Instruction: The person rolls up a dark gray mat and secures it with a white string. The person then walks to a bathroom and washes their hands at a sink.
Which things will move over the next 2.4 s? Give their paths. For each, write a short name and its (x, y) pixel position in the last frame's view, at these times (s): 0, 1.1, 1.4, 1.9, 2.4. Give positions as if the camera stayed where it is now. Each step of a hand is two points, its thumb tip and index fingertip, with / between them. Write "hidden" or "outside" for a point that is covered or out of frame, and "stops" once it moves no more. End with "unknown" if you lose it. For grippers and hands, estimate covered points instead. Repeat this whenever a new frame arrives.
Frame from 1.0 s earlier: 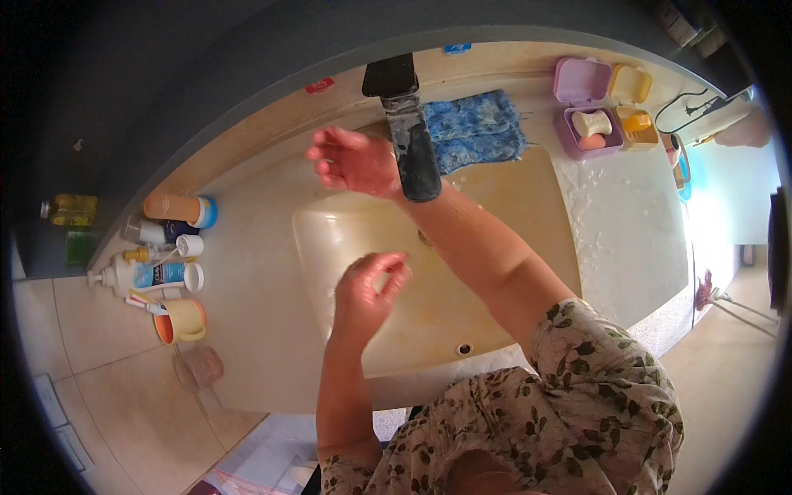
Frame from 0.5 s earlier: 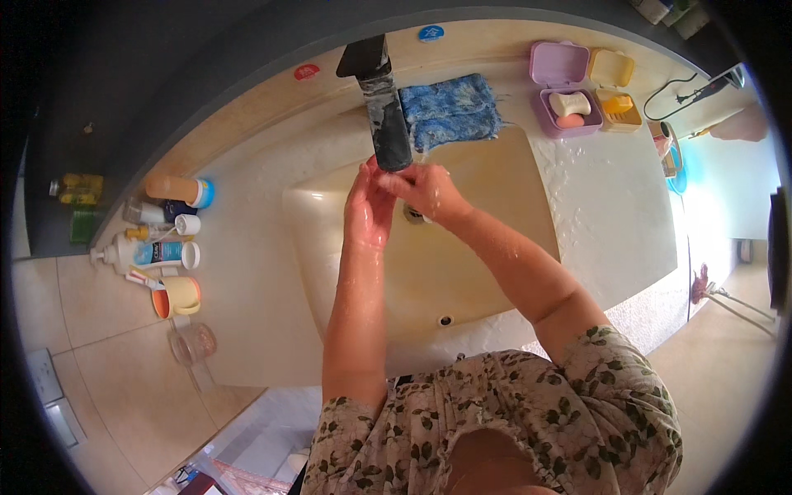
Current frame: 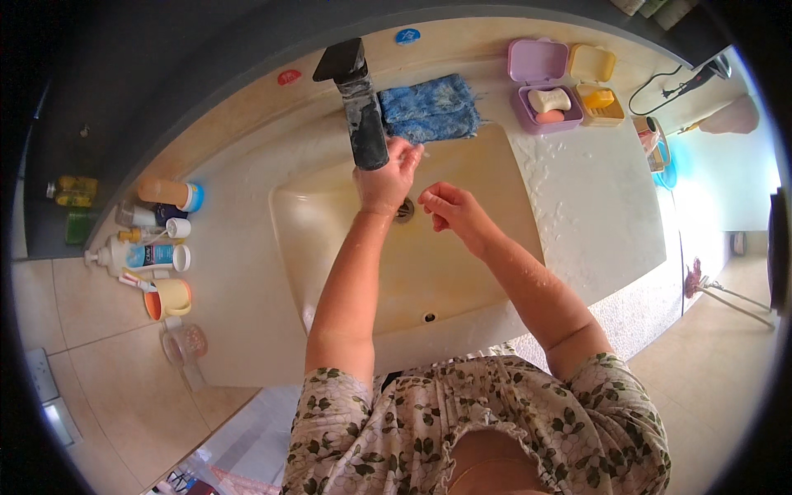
left hand: (419, 146)/(407, 146) (311, 82)/(304, 65) (312, 82)/(331, 78) (331, 103)/(348, 95) (357, 165)/(326, 138)
right hand: (424, 193)/(422, 204) (362, 132)/(348, 140) (370, 188)/(371, 189) (409, 184)/(418, 185) (420, 194)/(426, 194)

